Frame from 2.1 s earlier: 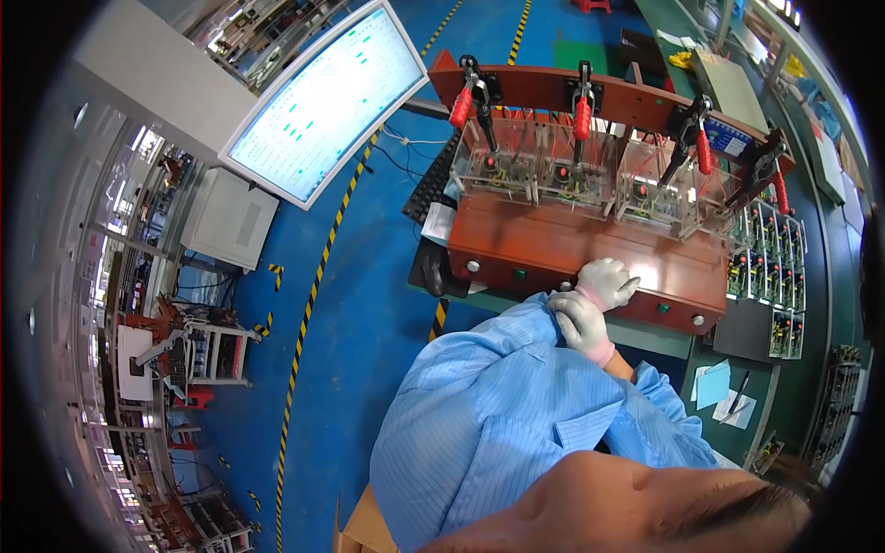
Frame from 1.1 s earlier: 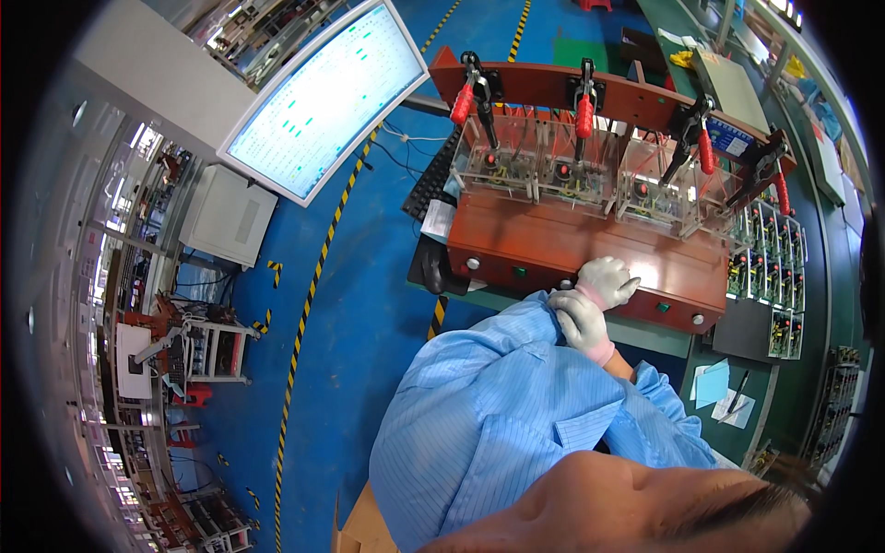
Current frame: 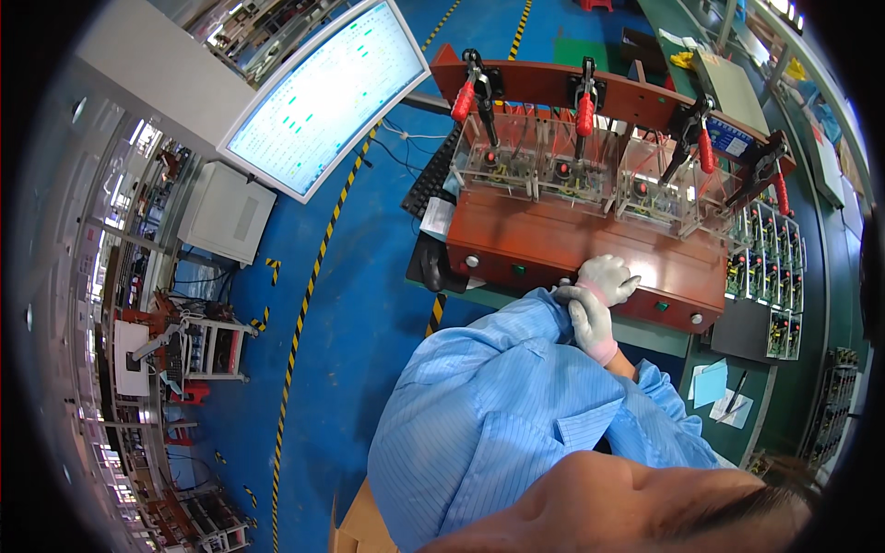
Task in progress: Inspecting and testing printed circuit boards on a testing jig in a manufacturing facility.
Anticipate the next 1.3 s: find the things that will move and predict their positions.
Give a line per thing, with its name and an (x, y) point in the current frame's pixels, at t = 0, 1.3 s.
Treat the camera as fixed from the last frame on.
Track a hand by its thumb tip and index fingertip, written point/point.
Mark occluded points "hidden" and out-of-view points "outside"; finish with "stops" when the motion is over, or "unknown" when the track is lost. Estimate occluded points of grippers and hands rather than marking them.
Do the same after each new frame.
right hand: (570, 304)/(559, 294) (586, 289)/(576, 277)

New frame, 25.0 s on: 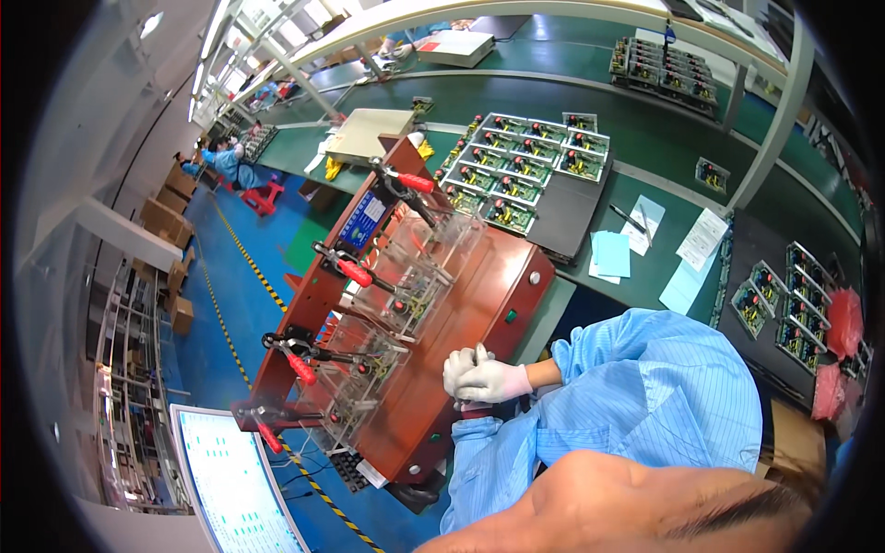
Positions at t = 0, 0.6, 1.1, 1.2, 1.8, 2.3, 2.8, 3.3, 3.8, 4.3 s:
slim clear gray pen: (644, 221) (644, 221) (644, 221) (644, 221) (644, 221) (644, 221) (646, 219) (657, 189) (558, 275) (547, 330)
left hand: (484, 349)/(474, 359) (474, 348)/(464, 358) (480, 353)/(469, 363) (481, 354)/(470, 364) (479, 352)/(473, 363) (482, 352)/(478, 363) (494, 443)/(491, 445) (456, 478)/(443, 478) (469, 480)/(455, 475) (467, 477)/(455, 474)
right hand: (461, 396)/(466, 402) (456, 397)/(457, 402) (458, 399)/(461, 400) (458, 400)/(461, 402) (463, 398)/(463, 401) (623, 256)/(623, 257) (637, 240)/(646, 241) (656, 210)/(660, 211) (566, 295)/(560, 291) (528, 347)/(531, 355)

